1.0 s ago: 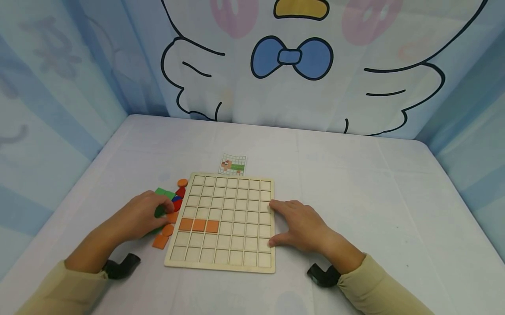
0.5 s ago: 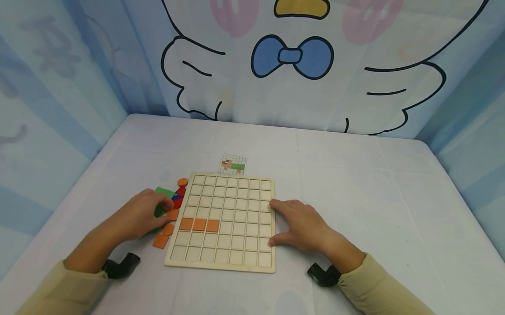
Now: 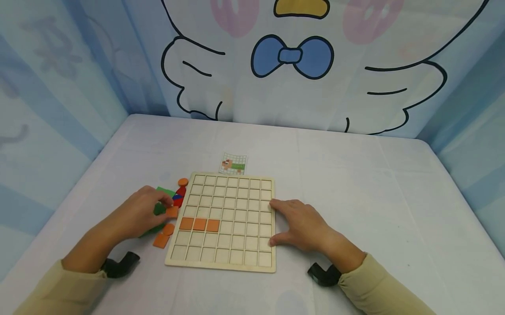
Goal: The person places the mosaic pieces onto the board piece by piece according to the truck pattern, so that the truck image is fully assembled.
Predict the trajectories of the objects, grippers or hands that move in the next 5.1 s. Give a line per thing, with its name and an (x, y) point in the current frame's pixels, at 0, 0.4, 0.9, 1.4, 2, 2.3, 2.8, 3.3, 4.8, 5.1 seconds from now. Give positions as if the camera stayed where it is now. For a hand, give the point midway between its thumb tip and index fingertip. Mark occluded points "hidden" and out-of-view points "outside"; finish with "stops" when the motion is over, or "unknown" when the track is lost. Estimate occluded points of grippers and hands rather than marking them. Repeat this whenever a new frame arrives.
orange square tile: (173, 213) (176, 210) (188, 210) (201, 208) (210, 211) (212, 212) stops
left hand: (175, 214) (180, 212) (191, 209) (202, 206) (210, 208) (214, 208) stops

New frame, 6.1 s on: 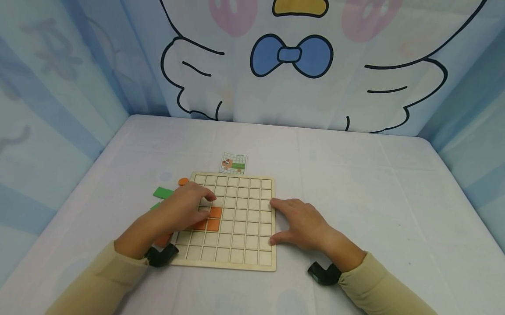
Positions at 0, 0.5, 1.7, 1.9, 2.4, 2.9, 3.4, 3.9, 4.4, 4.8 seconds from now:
orange square tile: (162, 242) (162, 242) (162, 242) (162, 242) (162, 240) (166, 233) (168, 228) (170, 227) stops
orange round tile: hidden hidden (170, 229) (170, 229) (170, 229) (171, 222) (174, 217) (175, 214) stops
left hand: (214, 206) (204, 206) (178, 219) (174, 222) stops

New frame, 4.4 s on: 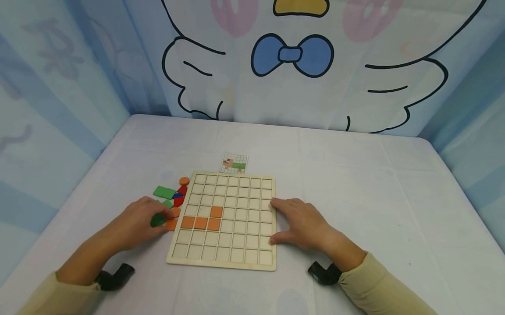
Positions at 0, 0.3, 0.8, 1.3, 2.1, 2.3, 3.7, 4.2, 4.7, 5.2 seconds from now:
orange square tile: (171, 224) (171, 224) (171, 222) (172, 220) (173, 209) (177, 207) (205, 200) (209, 200) (213, 200) (214, 200)
left hand: (175, 225) (174, 225) (174, 223) (174, 220) (175, 209) (178, 206) (206, 196) (211, 197) (214, 197) (215, 197)

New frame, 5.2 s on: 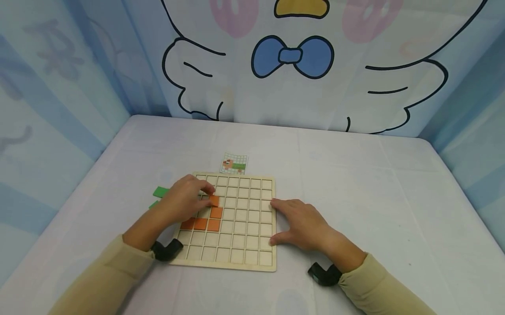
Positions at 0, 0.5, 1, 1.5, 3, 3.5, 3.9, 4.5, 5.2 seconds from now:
left hand: (215, 198) (215, 197) (218, 197) (221, 198) (221, 199) (221, 199) (220, 198) (210, 195) (185, 199)

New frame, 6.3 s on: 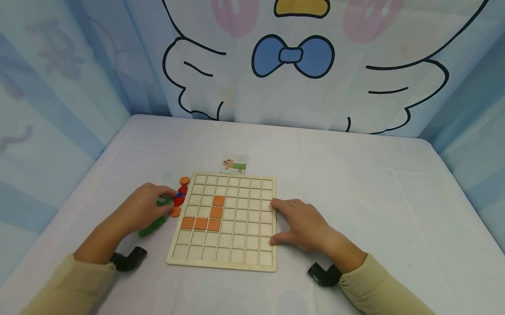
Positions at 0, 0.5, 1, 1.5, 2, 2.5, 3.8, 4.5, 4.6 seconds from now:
red mosaic tile: (179, 201) (180, 201) (179, 203) (177, 203) (177, 204) (178, 203) (181, 197) (192, 194) (194, 194)
left hand: (179, 203) (182, 203) (181, 203) (182, 204) (184, 205) (181, 204) (184, 200) (195, 198) (196, 198)

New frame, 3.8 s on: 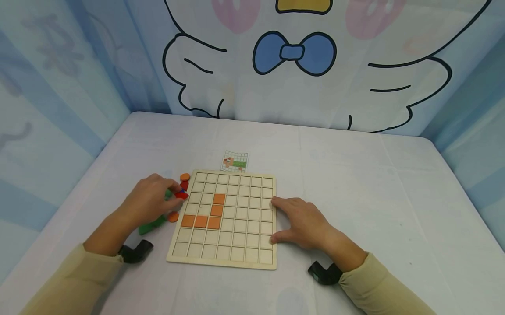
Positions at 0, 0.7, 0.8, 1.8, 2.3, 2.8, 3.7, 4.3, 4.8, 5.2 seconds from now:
red mosaic tile: (181, 195) (192, 192) (194, 192) (201, 192) (205, 192) (207, 194) (207, 197) stops
left hand: (184, 198) (196, 196) (196, 196) (204, 193) (208, 193) (208, 195) (208, 200) stops

